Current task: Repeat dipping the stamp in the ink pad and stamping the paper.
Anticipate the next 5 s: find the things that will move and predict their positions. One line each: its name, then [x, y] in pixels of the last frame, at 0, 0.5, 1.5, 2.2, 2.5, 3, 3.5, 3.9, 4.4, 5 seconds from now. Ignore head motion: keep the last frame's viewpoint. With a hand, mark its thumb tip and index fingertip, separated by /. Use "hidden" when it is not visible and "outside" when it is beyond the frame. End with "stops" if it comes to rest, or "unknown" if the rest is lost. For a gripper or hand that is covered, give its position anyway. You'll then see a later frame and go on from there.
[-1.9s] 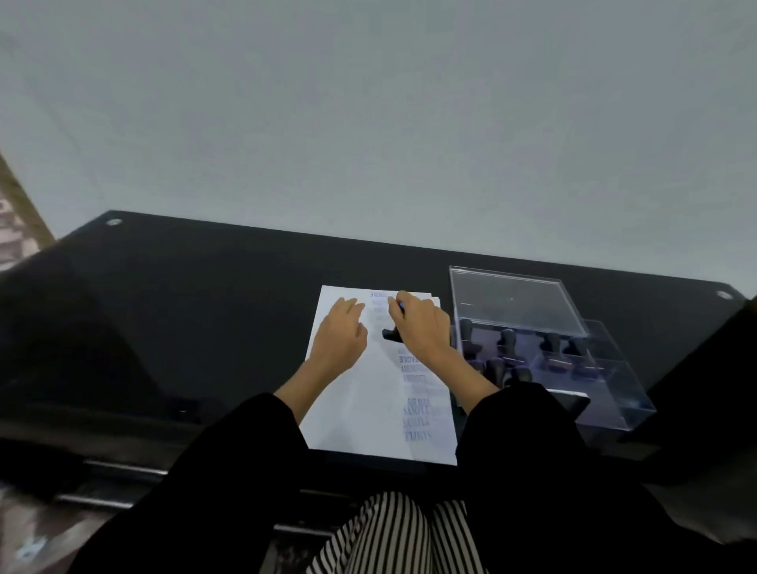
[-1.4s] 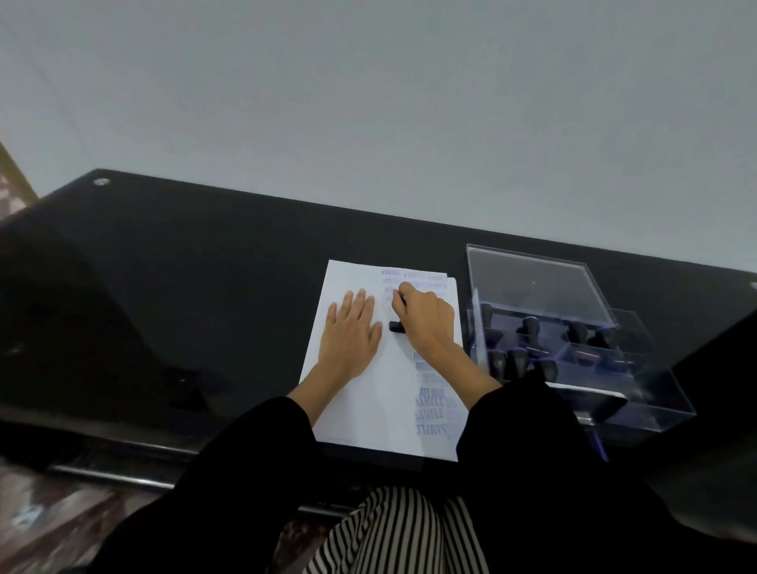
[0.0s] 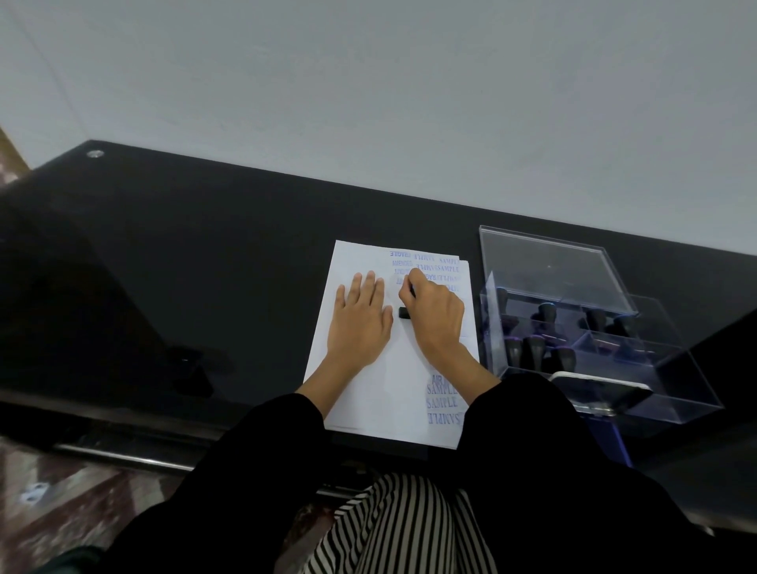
black rubber stamp with blue top: [412, 302] [413, 301] [541, 290] [528, 308] stops
black rubber stamp with blue top: [504, 307] [504, 307] [504, 307] [504, 307] [504, 307] [508, 299] [560, 271] [645, 313] [625, 439] [592, 439]
left hand: [387, 302]/[378, 272] [384, 301]/[378, 273] [508, 300]/[500, 267] [508, 304]/[494, 271] [509, 306]/[494, 271] [508, 304]/[495, 273] [515, 304]/[504, 268] [562, 343]/[548, 293] [546, 447]/[538, 399] [583, 481]/[532, 407]
right hand: [410, 276]/[414, 290] [414, 272]/[420, 290] [528, 277]/[547, 277] [517, 298]/[544, 291] [512, 289]/[528, 291] [497, 290]/[512, 296] [552, 265]/[576, 255] [631, 298]/[661, 282] [603, 430]/[637, 423] [579, 433]/[582, 424]

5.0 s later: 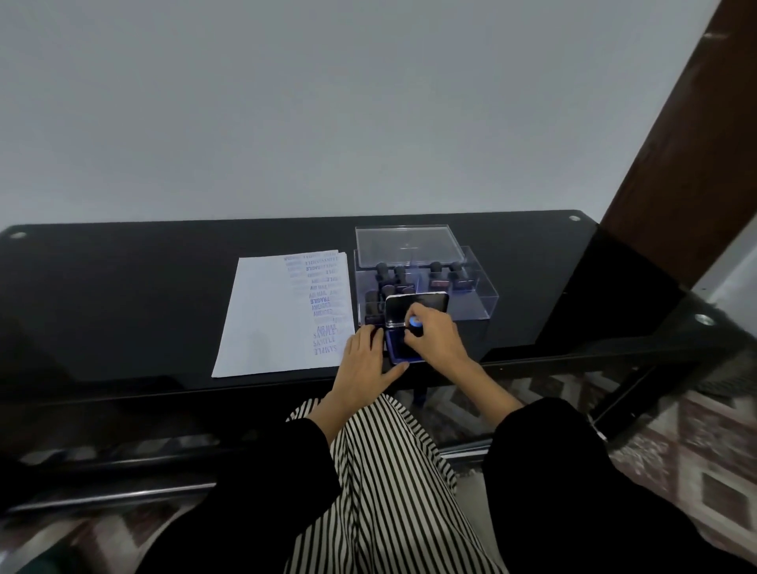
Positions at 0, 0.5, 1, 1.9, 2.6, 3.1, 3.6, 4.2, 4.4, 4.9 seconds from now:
black rubber stamp with blue top: [415, 333] [408, 337] [410, 337] [411, 332] [412, 330] [410, 334] [406, 321] [300, 272] [293, 277] [294, 286]
left hand: [410, 357]/[385, 329] [407, 357]/[381, 326] [402, 360]/[382, 328] [403, 359]/[380, 327] [404, 361]/[381, 327] [403, 361]/[380, 326] [379, 340]/[375, 330] [268, 295]/[264, 277] [279, 300]/[272, 280] [282, 303]/[273, 283]
right hand: [408, 332]/[408, 325] [409, 341]/[406, 331] [410, 341]/[407, 335] [415, 339]/[407, 334] [409, 335]/[407, 331] [413, 339]/[407, 333] [402, 330]/[400, 326] [302, 276]/[299, 272] [296, 282]/[292, 277] [299, 289]/[294, 285]

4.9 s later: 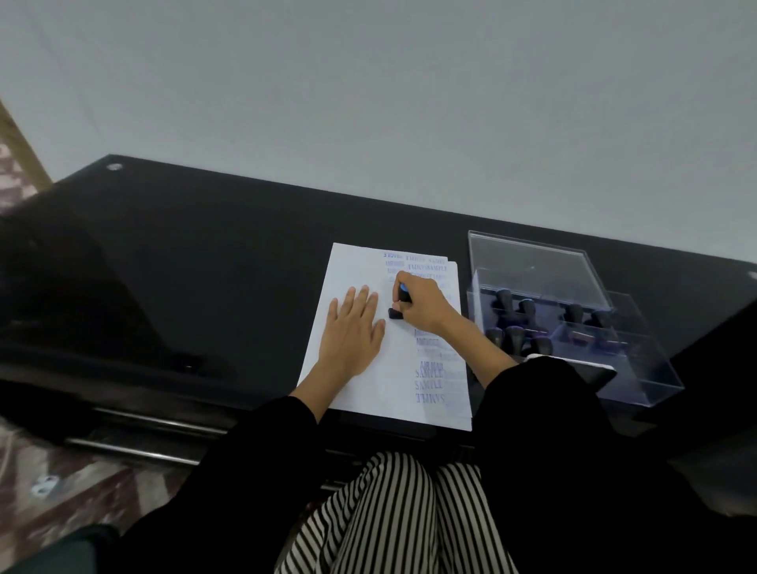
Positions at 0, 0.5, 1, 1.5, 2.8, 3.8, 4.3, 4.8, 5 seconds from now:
black rubber stamp with blue top: [402, 303] [400, 307] [400, 307] [400, 307] [580, 396] [539, 406] [539, 415] [539, 418] [543, 411]
left hand: [379, 316]/[371, 287] [379, 317]/[371, 287] [380, 317]/[372, 288] [379, 317]/[373, 287] [524, 435]/[512, 383] [543, 469]/[506, 391] [546, 462]/[506, 391] [540, 456]/[506, 392] [515, 435]/[508, 387]
right hand: [401, 303]/[398, 298] [398, 304]/[399, 300] [398, 305]/[398, 300] [395, 306]/[397, 299] [556, 398]/[567, 396] [534, 411]/[535, 403] [535, 415]/[538, 412] [535, 417]/[539, 414] [535, 411]/[539, 405]

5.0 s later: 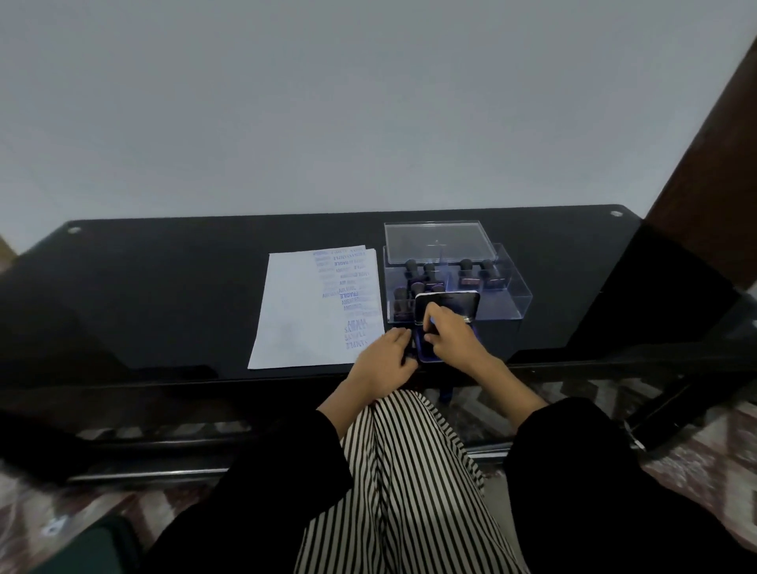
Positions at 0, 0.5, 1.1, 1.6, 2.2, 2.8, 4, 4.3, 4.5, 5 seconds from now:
black rubber stamp with blue top: [433, 333] [357, 280] [329, 287] [326, 294] [326, 295] [327, 296] [376, 224] [407, 235] [428, 255] [461, 321]
left hand: [414, 353]/[410, 324] [306, 291]/[318, 282] [309, 300]/[302, 280] [309, 299]/[302, 280] [309, 299]/[302, 280] [309, 299]/[302, 280] [322, 246]/[327, 241] [358, 252]/[370, 244] [384, 269]/[397, 259] [411, 342]/[417, 316]
right hand: [430, 336]/[427, 328] [349, 280]/[352, 274] [324, 288]/[324, 282] [325, 294]/[323, 289] [326, 295]/[323, 290] [327, 297]/[323, 292] [373, 220]/[371, 219] [406, 229]/[402, 227] [421, 251]/[417, 250] [454, 325]/[450, 326]

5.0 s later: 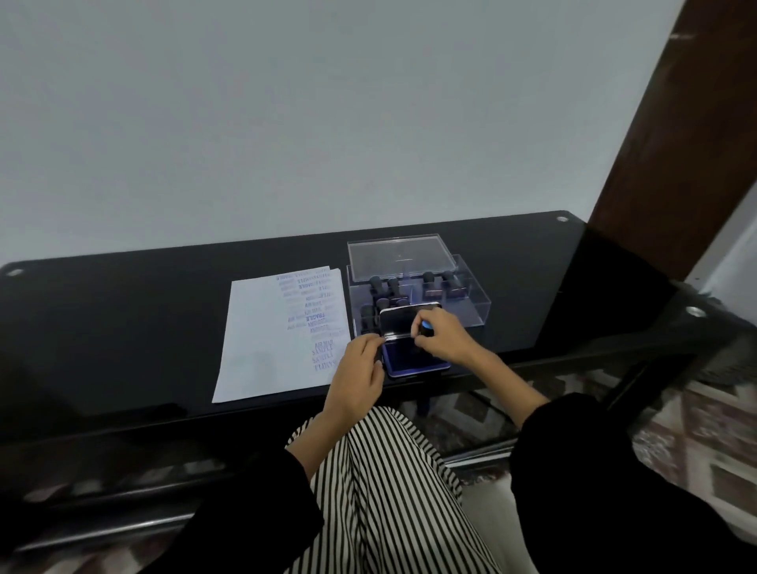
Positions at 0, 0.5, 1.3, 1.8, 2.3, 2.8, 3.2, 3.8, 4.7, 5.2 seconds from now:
black rubber stamp with blue top: [425, 333] [411, 338] [402, 341] [406, 343] [406, 341] [408, 345] [406, 342] [409, 345] [408, 344] [406, 340]
left hand: [379, 358]/[383, 332] [406, 371]/[381, 341] [409, 371]/[377, 341] [403, 372]/[377, 346] [402, 374]/[376, 357] [403, 372]/[376, 350] [404, 370]/[376, 350] [403, 372]/[376, 346] [402, 373]/[375, 358] [398, 358]/[379, 336]
right hand: [419, 337]/[415, 339] [404, 339]/[401, 338] [392, 317]/[401, 325] [398, 343]/[405, 346] [399, 334]/[405, 339] [401, 336]/[407, 344] [400, 331]/[406, 339] [403, 330]/[408, 342] [401, 334]/[407, 342] [400, 326]/[406, 337]

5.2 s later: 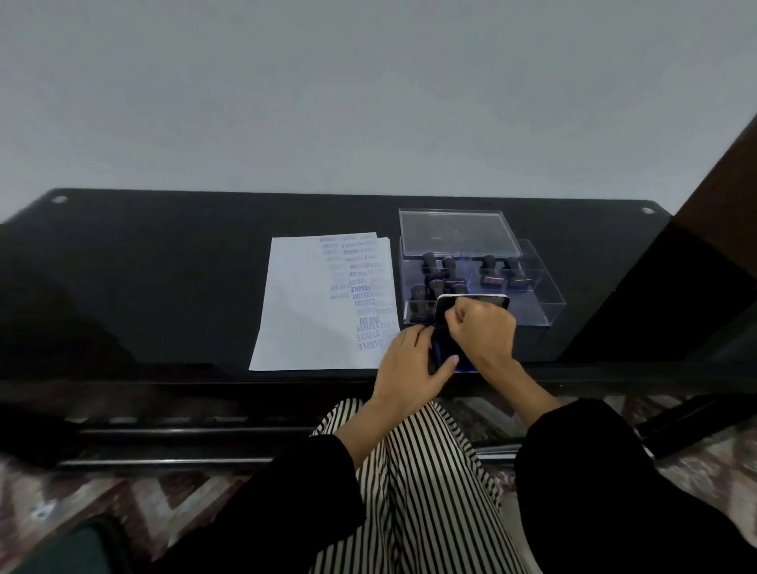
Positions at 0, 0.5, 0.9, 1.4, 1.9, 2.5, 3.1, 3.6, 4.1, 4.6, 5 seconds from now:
black rubber stamp with blue top: [461, 331] [363, 280] [341, 289] [338, 296] [339, 298] [339, 299] [338, 296] [386, 254] [423, 225] [418, 254] [413, 260]
left hand: [456, 355]/[432, 323] [316, 274]/[315, 255] [308, 293]/[301, 271] [309, 294]/[300, 272] [309, 294]/[300, 271] [310, 294]/[301, 271] [310, 294]/[301, 271] [310, 295]/[302, 273] [359, 275]/[351, 254] [409, 268]/[405, 261] [406, 268]/[404, 267]
right hand: [456, 314]/[463, 330] [362, 249]/[365, 267] [339, 254]/[346, 274] [338, 270]/[340, 289] [343, 290]/[338, 294] [345, 289]/[339, 293] [343, 267]/[342, 282] [395, 217]/[393, 243] [425, 211]/[431, 212] [411, 259]/[413, 257] [407, 270]/[414, 269]

